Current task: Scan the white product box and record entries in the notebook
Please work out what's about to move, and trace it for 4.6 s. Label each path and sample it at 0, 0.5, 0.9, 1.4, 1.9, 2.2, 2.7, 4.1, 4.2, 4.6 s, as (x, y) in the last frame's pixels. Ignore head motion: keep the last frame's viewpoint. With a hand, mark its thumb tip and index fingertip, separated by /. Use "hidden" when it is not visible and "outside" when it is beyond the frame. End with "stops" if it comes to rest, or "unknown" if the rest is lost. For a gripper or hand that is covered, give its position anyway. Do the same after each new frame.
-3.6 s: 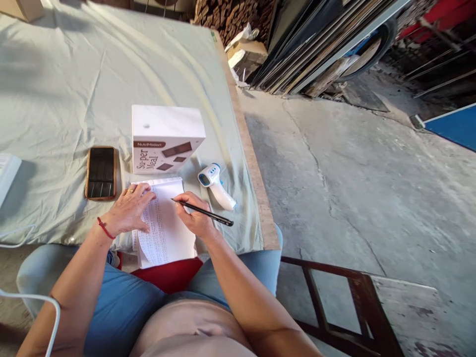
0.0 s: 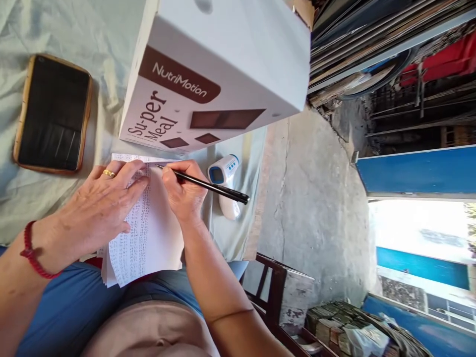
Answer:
left hand: (134, 221)/(150, 187) (133, 220)/(150, 185) (132, 221)/(149, 185) (138, 222)/(152, 184) (142, 225)/(151, 186) (142, 223)/(150, 185) (122, 217)/(142, 185) (130, 218)/(147, 186) (134, 220)/(150, 186) (136, 220)/(150, 186)

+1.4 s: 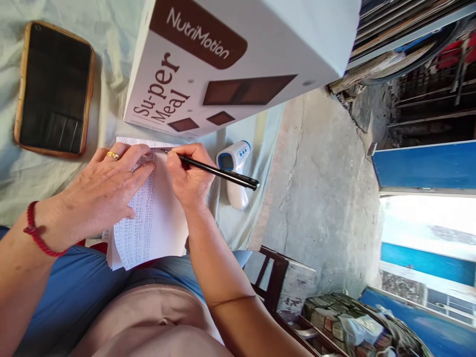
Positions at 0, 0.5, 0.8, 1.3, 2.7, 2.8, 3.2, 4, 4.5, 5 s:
left hand: (142, 208)/(157, 169) (145, 211)/(156, 171) (145, 209)/(155, 171) (126, 203)/(146, 170) (134, 204)/(151, 171) (138, 206)/(154, 171) (140, 206)/(155, 171) (138, 206)/(153, 171) (126, 201)/(146, 170) (126, 201)/(145, 170)

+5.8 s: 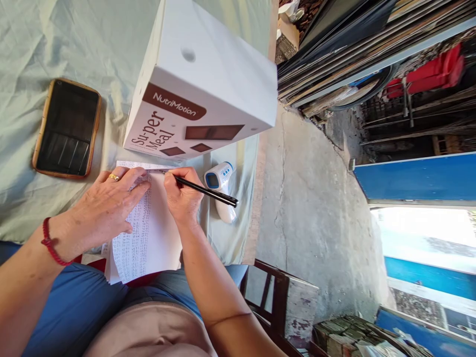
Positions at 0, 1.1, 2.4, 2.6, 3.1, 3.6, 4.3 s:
white Super Meal product box: (195, 91) (195, 91) (195, 91) (195, 91) (175, 106) (154, 93) (159, 97)
black pen: (199, 189) (212, 190) (183, 241) stops
white and blue handheld scanner: (222, 187) (222, 187) (219, 176) (212, 175) (221, 155) (262, 158) (195, 199)
left hand: (128, 219)/(145, 189) (123, 218)/(140, 191) (119, 219)/(140, 184) (124, 212)/(137, 182) (130, 161)/(117, 107) (123, 148)/(101, 117) (130, 155)/(109, 103)
right hand: (171, 173)/(169, 177) (174, 174)/(171, 177) (203, 185)/(214, 172) (202, 184)/(210, 173) (200, 154)/(195, 147) (205, 167)/(197, 167) (172, 190)/(152, 185)

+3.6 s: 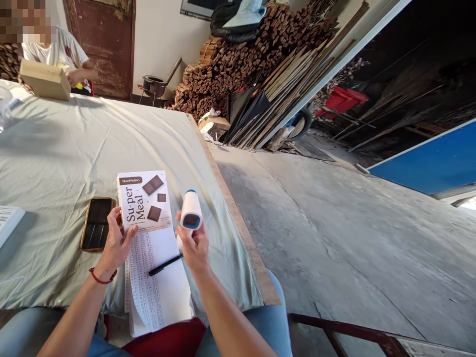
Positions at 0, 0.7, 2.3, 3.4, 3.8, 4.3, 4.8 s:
white Super Meal product box: (144, 200) (146, 202) (149, 193) (154, 193) stops
black pen: (165, 264) (165, 264) (165, 264) (186, 229) (179, 235) stops
white and blue handheld scanner: (190, 216) (166, 240) (208, 226) (211, 234) stops
left hand: (136, 225)/(124, 212) (139, 227)/(127, 206) (143, 222)/(123, 198) (146, 243)/(152, 237) stops
right hand: (175, 225)/(176, 225) (160, 239)/(155, 242) (203, 231)/(208, 223) (164, 233)/(164, 233) (160, 235)/(159, 237) stops

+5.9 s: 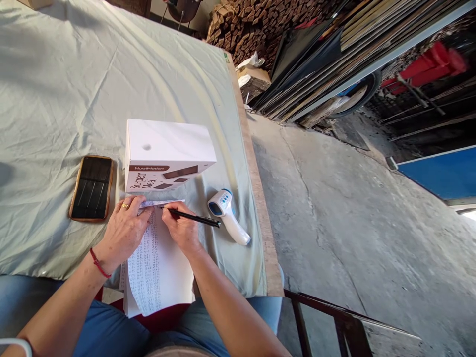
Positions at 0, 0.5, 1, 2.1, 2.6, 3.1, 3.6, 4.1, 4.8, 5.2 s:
white Super Meal product box: (167, 156) (167, 156) (167, 156) (167, 156) (158, 160) (141, 159) (149, 163) (156, 159) (155, 159) (157, 162)
black pen: (190, 217) (194, 217) (192, 218) (176, 273) hidden hidden hidden hidden hidden hidden
white and blue handheld scanner: (228, 216) (228, 216) (228, 216) (228, 216) (220, 201) (209, 185) (169, 217) (167, 216) (211, 219) (230, 194)
left hand: (144, 217)/(151, 211) (145, 217)/(151, 211) (144, 218)/(151, 212) (138, 222)/(144, 216) (125, 197)/(110, 174) (126, 193)/(110, 184) (133, 194)/(113, 183) (137, 195)/(113, 181) (137, 195)/(118, 170) (138, 193)/(119, 166)
right hand: (166, 209)/(164, 213) (168, 209)/(166, 212) (167, 210)/(164, 213) (192, 225)/(184, 219) (214, 212)/(216, 200) (189, 187)/(180, 180) (158, 222)/(157, 223) (156, 222)/(156, 226) (198, 229)/(196, 229) (220, 210)/(217, 199)

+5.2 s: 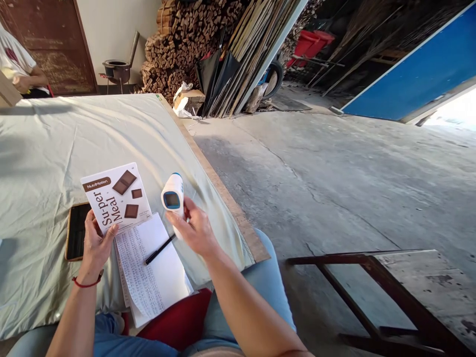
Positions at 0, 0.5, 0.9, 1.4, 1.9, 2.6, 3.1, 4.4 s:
black pen: (161, 249) (163, 249) (200, 226) (166, 227) stops
white and blue handheld scanner: (174, 200) (185, 212) stops
left hand: (117, 224)/(101, 209) (122, 218)/(102, 206) (122, 232)/(122, 231) (137, 245)/(138, 243) stops
right hand: (168, 214)/(169, 207) (180, 229)/(173, 228) (175, 231)/(173, 232) (146, 230)/(147, 231) stops

